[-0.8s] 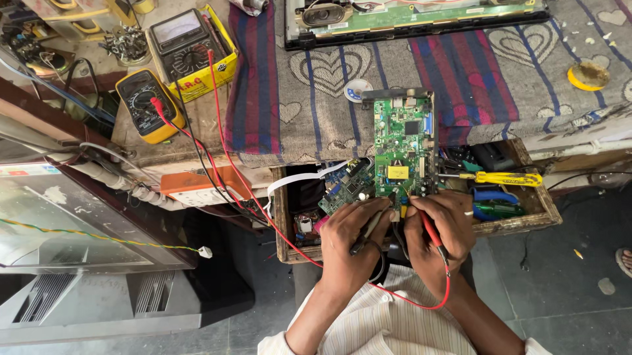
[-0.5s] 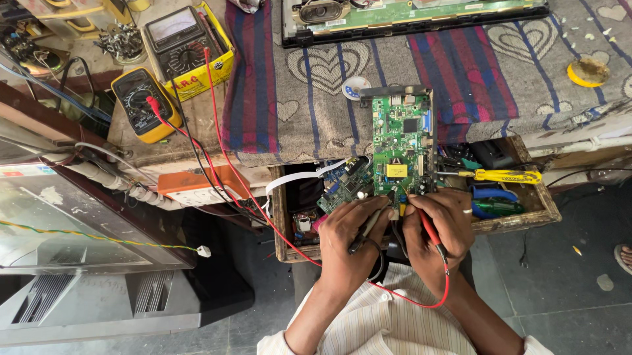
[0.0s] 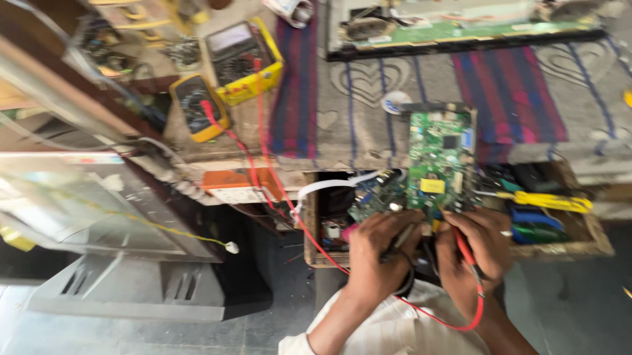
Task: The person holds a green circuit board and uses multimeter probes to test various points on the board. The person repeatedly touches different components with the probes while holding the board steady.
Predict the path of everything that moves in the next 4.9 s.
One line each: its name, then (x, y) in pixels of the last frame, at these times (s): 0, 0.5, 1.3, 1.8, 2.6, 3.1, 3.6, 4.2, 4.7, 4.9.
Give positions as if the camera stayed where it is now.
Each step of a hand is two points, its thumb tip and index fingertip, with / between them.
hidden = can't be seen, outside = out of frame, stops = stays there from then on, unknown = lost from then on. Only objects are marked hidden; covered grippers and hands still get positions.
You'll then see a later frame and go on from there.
red multimeter probe: (464, 248) (467, 246) (464, 244) (465, 242) (462, 245) (460, 243) (469, 245) (471, 251) (483, 256) (479, 251)
black multimeter probe: (397, 244) (396, 244) (413, 249) (420, 253) (421, 257) (416, 256) (422, 252) (426, 249) (374, 251) (335, 246)
left hand: (421, 230)/(418, 214) (422, 233)/(418, 216) (425, 234)/(429, 213) (421, 256)/(431, 211) (422, 258)/(431, 221) (421, 252)/(430, 217) (425, 245)/(441, 217) (445, 223)/(443, 213) (390, 237)/(386, 216) (354, 236)/(348, 213)
right hand: (447, 222)/(449, 211) (450, 220)/(452, 211) (449, 219)/(451, 206) (448, 218)/(451, 205) (446, 220)/(449, 209) (444, 219)/(446, 206) (454, 223)/(463, 207) (454, 223)/(470, 212) (457, 224)/(479, 208) (444, 225)/(489, 191)

